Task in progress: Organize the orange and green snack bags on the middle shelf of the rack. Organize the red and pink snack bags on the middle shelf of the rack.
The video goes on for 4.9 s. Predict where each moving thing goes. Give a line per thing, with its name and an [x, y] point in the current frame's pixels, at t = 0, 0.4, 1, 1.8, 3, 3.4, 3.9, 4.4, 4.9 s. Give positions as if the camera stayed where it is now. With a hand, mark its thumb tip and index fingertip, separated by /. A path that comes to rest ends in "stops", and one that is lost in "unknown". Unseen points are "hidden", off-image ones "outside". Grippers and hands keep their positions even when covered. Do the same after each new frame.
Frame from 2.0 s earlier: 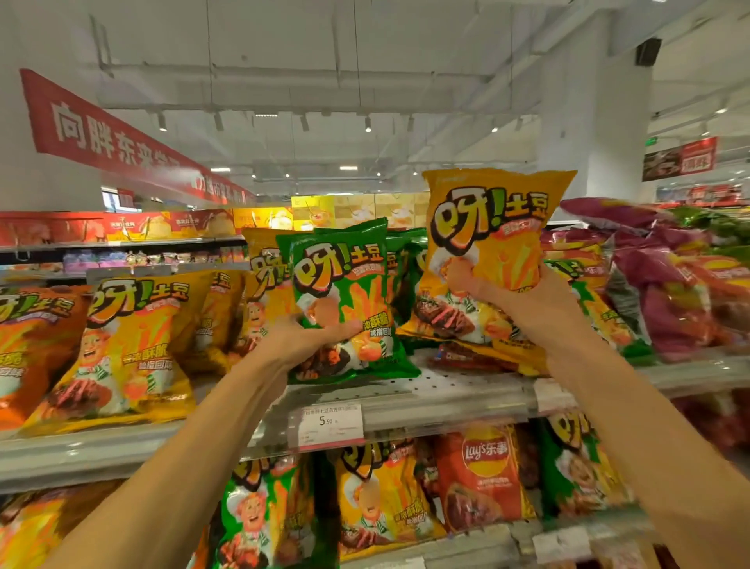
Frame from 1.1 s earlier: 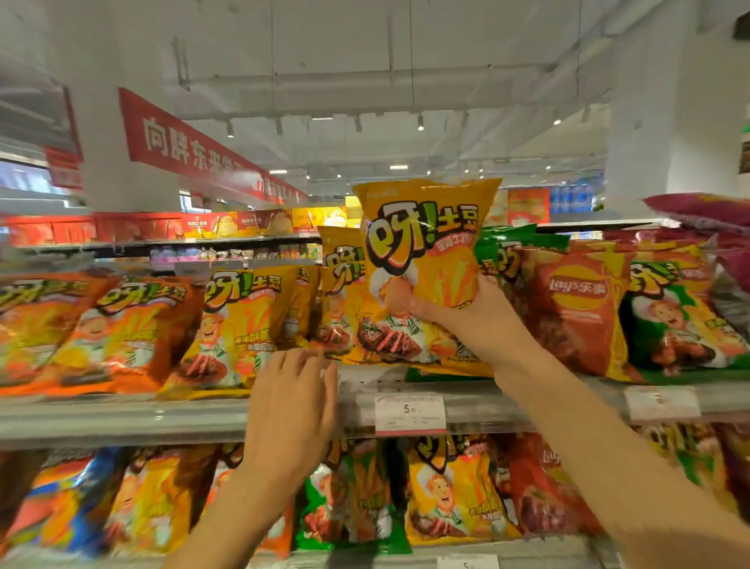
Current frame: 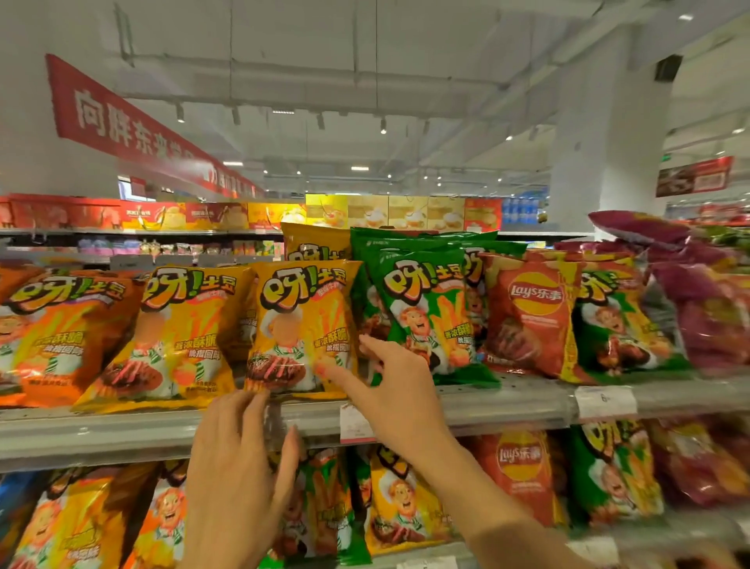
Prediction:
red Lay's chip bag: [533, 317] [533, 317] [541, 318] [536, 312] [592, 308] [601, 311] stops
green potato sticks bag: [621, 323] [621, 323] [624, 323] [629, 311] [718, 300] [562, 291] [500, 312] stops
left hand: [290, 429]/[258, 399] [539, 378]/[514, 349] [585, 323]/[516, 317] [586, 325]/[512, 310] [654, 315]/[578, 314] [529, 400]/[517, 389] [532, 410]/[518, 391] [525, 408]/[513, 386] outside/[692, 308]
right hand: [321, 363]/[355, 333] [617, 354]/[608, 344] [634, 327]/[636, 346] [643, 330]/[624, 314] [743, 339]/[712, 315] [580, 316]/[577, 303] [504, 332]/[502, 342] [592, 330]/[581, 312] outside

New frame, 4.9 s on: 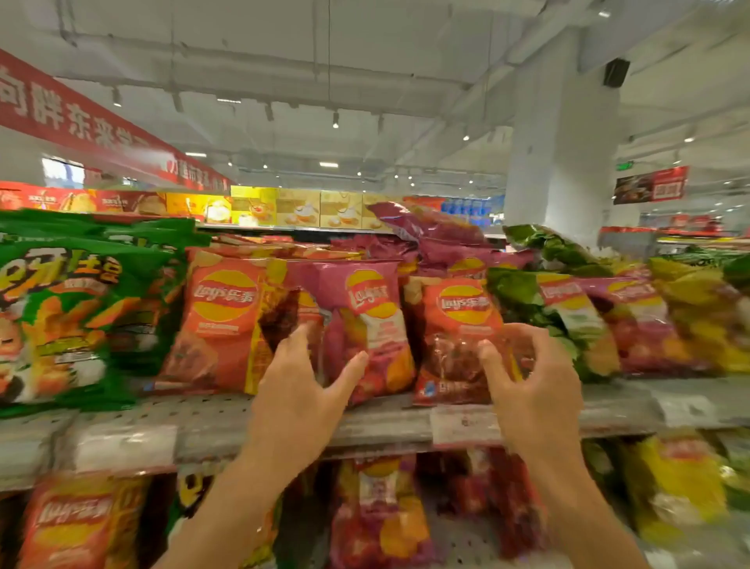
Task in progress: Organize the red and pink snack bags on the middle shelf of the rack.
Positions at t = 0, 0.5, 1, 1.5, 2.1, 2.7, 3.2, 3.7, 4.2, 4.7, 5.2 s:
pink Lay's tomato chip bag: [361, 328] [361, 327] [353, 315] [451, 323] [463, 326] stops
red Lay's chip bag: [459, 338] [463, 338] [464, 314] [585, 313] [499, 312] [335, 329] [327, 331] stops
green Lay's cucumber chip bag: [560, 323] [560, 323] [560, 323] [560, 323] [560, 323] [560, 323] [560, 323] [560, 323] [551, 330] [545, 325] [622, 320]
pink Lay's tomato chip bag: [639, 323] [639, 323] [639, 323] [639, 323] [639, 323] [639, 323] [639, 323] [639, 323] [636, 324] [646, 315] outside
left hand: [370, 356]/[317, 321] [393, 344]/[359, 333] [383, 337]/[349, 320] [476, 338]/[437, 317] [385, 336]/[382, 335] [271, 418]/[263, 410] [310, 413]/[288, 385] [611, 336]/[538, 303] [613, 338]/[546, 332] [601, 337]/[522, 325] [663, 331]/[617, 318]
right hand: [484, 340]/[501, 327] [451, 348]/[479, 360] [458, 344]/[471, 304] [585, 350]/[591, 303] [493, 359]/[508, 305] [312, 355]/[358, 326] [371, 352]/[399, 332] [682, 324]/[684, 316] [639, 344]/[634, 316] [651, 340]/[640, 320] outside

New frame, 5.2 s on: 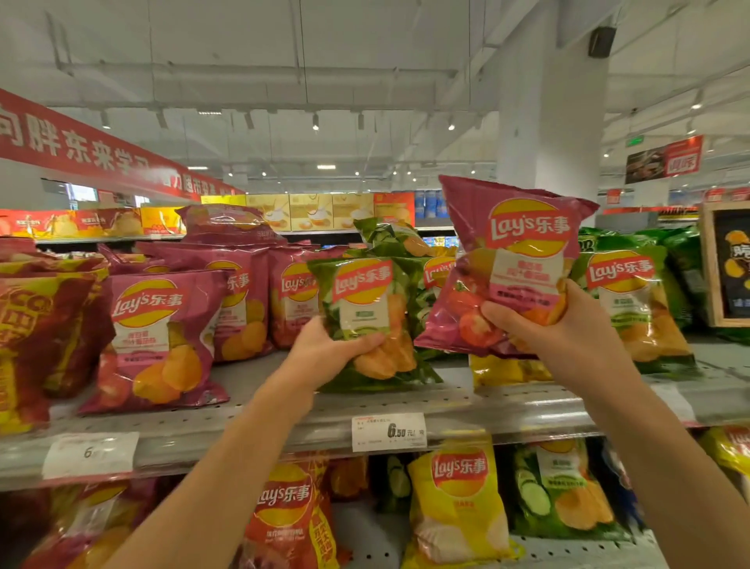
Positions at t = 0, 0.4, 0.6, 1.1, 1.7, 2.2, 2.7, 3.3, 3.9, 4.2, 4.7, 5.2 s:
green Lay's cucumber chip bag: [369, 323] [387, 322] [390, 323] [397, 327] [397, 327] [397, 327] [397, 327] [397, 327] [397, 327] [397, 327] [397, 327] hidden
pink Lay's tomato chip bag: [510, 267] [467, 310] [384, 309] [269, 332] [254, 338] [254, 338] [254, 338] [254, 338] [254, 338] [254, 338] [254, 338] hidden
yellow Lay's chip bag: [506, 366] [506, 366] [506, 366] [506, 366] [506, 366] [506, 366] [601, 317] [694, 300] outside stops
green Lay's cucumber chip bag: [630, 307] [630, 307] [630, 307] [630, 307] [630, 307] [630, 307] [606, 308] outside [577, 286] [483, 318] stops
left hand: [385, 334]/[358, 321] [399, 322]/[374, 326] [264, 344]/[273, 347] [193, 430]/[186, 410] [299, 408]/[289, 390] [562, 329]/[479, 296] [562, 337]/[499, 332] [631, 324]/[561, 307] [573, 394]/[484, 399] [517, 421]/[445, 388] [523, 402]/[459, 382] outside
right hand: [487, 310]/[505, 277] [446, 355]/[473, 310] [354, 354]/[401, 312] [232, 366]/[300, 334] [369, 341]/[379, 328] [666, 308]/[687, 295] [613, 339]/[614, 322] [749, 322]/outside [600, 325]/[591, 295] [499, 350]/[510, 331] [561, 349]/[556, 353] outside

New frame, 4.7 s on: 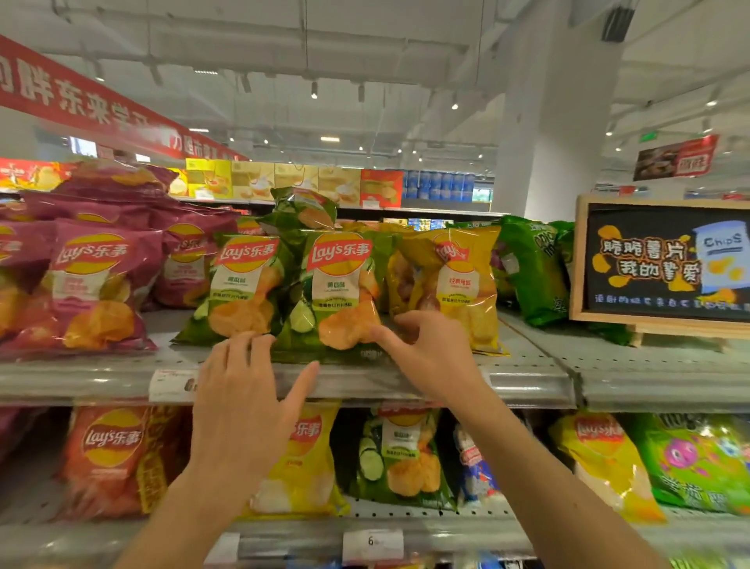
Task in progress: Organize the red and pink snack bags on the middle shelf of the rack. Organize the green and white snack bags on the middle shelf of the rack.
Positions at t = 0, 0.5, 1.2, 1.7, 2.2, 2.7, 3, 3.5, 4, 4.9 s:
left hand: [312, 369]/[268, 347] [687, 390]/[655, 382] outside outside outside outside outside outside outside outside
right hand: [367, 322]/[384, 329] outside outside outside outside outside outside outside outside outside

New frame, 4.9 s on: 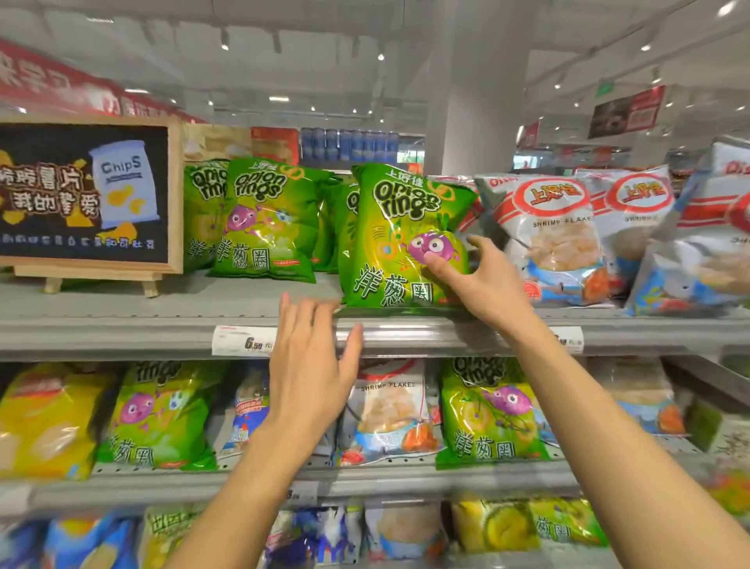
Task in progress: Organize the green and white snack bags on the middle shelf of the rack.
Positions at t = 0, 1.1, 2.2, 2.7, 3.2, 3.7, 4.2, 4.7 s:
white shrimp flakes bag: [389, 411] [389, 411] [390, 409] [473, 408] [475, 410] [503, 412] stops
green onion rings bag: [490, 411] [490, 411] [508, 411] [613, 439] [595, 452] [439, 441] [381, 416] [374, 417]
left hand: [355, 326]/[336, 310] [378, 435]/[342, 414] [400, 417]/[372, 401] [487, 415]/[454, 397] [499, 426]/[472, 406] [332, 469]/[320, 466] [285, 496]/[273, 476] [289, 492]/[285, 472]
right hand: [423, 257]/[457, 243] [503, 427]/[533, 406] [501, 413]/[521, 400] [595, 458]/[620, 433] [589, 491]/[602, 440] [432, 470]/[446, 434] [369, 424]/[398, 410] [368, 427]/[389, 408]

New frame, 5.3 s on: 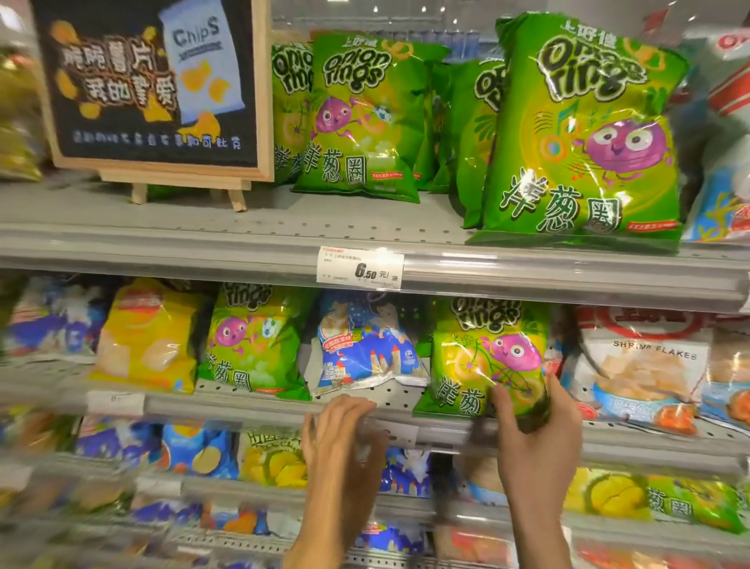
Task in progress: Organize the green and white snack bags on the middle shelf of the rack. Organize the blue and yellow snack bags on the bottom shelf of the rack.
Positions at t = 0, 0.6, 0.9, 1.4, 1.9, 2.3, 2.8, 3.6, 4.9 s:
green onion rings bag: [255, 340] [255, 340] [264, 347] [275, 352] [270, 349] [337, 357] [375, 360] [455, 363] [455, 363]
blue snack bag: [366, 343] [366, 343] [356, 344] [350, 342] [370, 339] [434, 379] [476, 390] [304, 373] [254, 342]
left hand: [383, 435]/[381, 407] [222, 355]/[206, 332] [243, 342]/[224, 321] [254, 347]/[254, 335] [241, 343]/[231, 323] [319, 351]/[296, 327] [366, 354]/[343, 332] [229, 389]/[235, 377] [124, 399]/[138, 393]
right hand: [498, 383]/[519, 381] [356, 349]/[404, 326] [328, 343]/[389, 332] [328, 335]/[369, 347] [341, 332]/[401, 325] [406, 398]/[444, 385] [445, 435]/[484, 412] [258, 413]/[319, 386] [228, 365]/[264, 340]

